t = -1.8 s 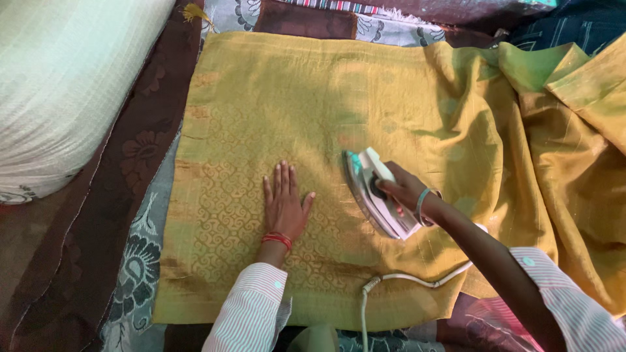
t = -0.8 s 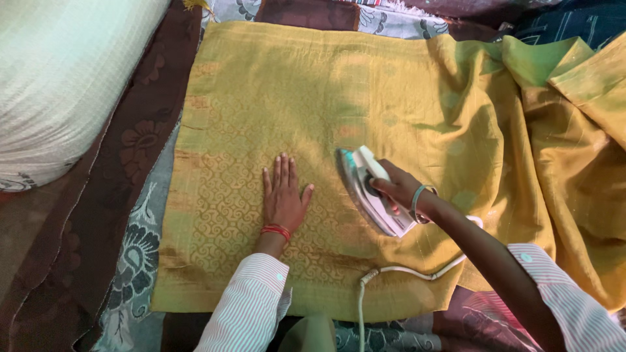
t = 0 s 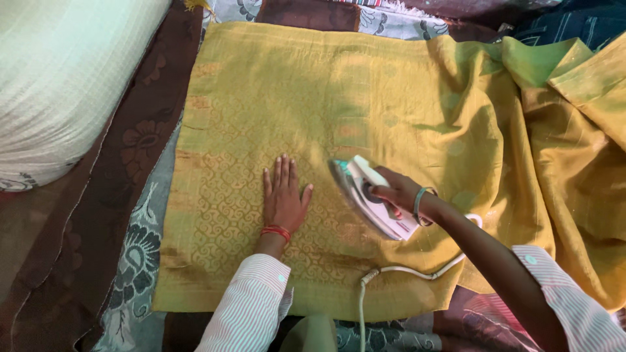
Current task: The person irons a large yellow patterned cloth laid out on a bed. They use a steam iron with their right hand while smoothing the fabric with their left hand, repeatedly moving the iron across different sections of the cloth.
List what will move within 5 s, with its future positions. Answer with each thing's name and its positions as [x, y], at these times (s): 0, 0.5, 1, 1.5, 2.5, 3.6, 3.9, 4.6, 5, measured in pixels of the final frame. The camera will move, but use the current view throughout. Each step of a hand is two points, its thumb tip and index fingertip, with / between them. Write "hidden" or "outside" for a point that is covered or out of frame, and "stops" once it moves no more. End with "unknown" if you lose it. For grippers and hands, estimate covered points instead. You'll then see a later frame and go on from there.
white and teal corded iron: [375, 198] [407, 188] [418, 193] [427, 201] [415, 178] [405, 150] [414, 168] [402, 205] [415, 199]
left hand: [310, 186]/[290, 160] [366, 203]/[361, 172] [350, 202]/[347, 173] [345, 198]/[338, 172] [347, 191]/[343, 177] [355, 183]/[346, 152] [355, 184]/[346, 154] [358, 164]/[353, 136] [355, 159]/[351, 131]
right hand: [374, 191]/[368, 181] [404, 171]/[405, 174] [417, 178]/[416, 181] [428, 186]/[429, 192] [414, 161]/[415, 169] [402, 136]/[405, 143] [413, 151]/[413, 160] [403, 196]/[403, 197] [420, 188]/[424, 196]

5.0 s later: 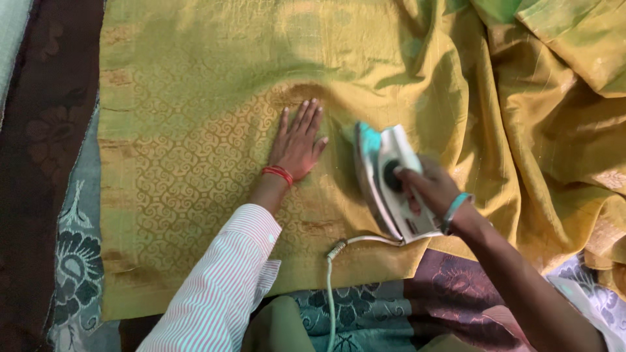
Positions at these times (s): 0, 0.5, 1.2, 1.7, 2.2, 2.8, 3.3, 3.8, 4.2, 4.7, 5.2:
white and teal corded iron: [393, 184] [434, 185] [399, 202] [318, 197] [307, 201] [298, 229] [265, 205] [260, 190] [278, 185] [328, 159] [348, 164]
left hand: [326, 139]/[319, 107] [331, 164]/[318, 129] [276, 178]/[256, 149] [220, 185]/[193, 157] [206, 179]/[173, 152] [201, 178]/[172, 153] [155, 202]/[120, 183] [151, 211]/[115, 191] [222, 209]/[193, 185] [261, 202]/[239, 173] [296, 190]/[279, 160]
right hand: [398, 172]/[403, 179] [446, 175]/[443, 181] [396, 195]/[400, 194] [312, 189]/[318, 188] [298, 192]/[305, 178] [296, 246]/[294, 221] [260, 206]/[266, 182] [254, 183]/[265, 165] [273, 172]/[290, 160] [320, 139]/[346, 138] [345, 141]/[369, 143]

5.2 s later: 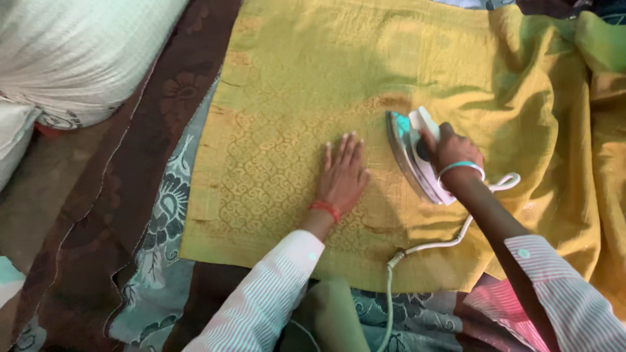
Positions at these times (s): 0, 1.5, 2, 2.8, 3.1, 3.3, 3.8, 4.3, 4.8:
white and teal corded iron: [420, 154] [494, 171] outside outside outside outside outside outside outside
large yellow patterned cloth: [433, 140] [433, 140] [433, 140] [433, 140] [471, 171] [479, 171] [479, 171] [479, 171] [499, 179]
left hand: [366, 170]/[357, 140] [403, 186]/[405, 171] [503, 197]/[506, 192] outside/[619, 315] outside outside outside outside outside
right hand: [423, 131]/[444, 139] [500, 146]/[518, 158] outside outside outside outside outside outside outside

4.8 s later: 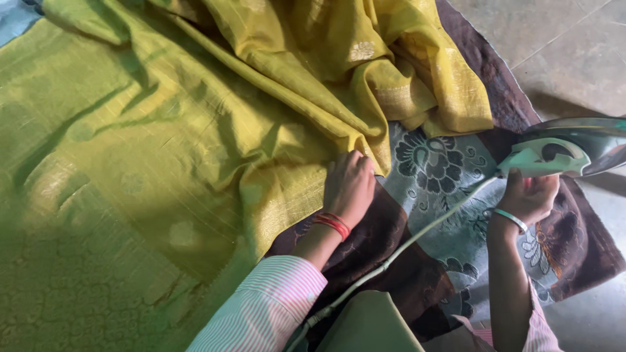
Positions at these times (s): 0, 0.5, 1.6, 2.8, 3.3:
white and teal corded iron: [562, 152] [524, 150] hidden hidden hidden
large yellow patterned cloth: [215, 147] [205, 152] [194, 170] [156, 176] [132, 129]
left hand: [372, 171]/[370, 172] [291, 172]/[269, 134] [93, 70]/[40, 38] [1, 86]/outside outside
right hand: [514, 168]/[544, 161] [384, 153]/[407, 129] [127, 16]/outside [26, 50]/[13, 20] outside

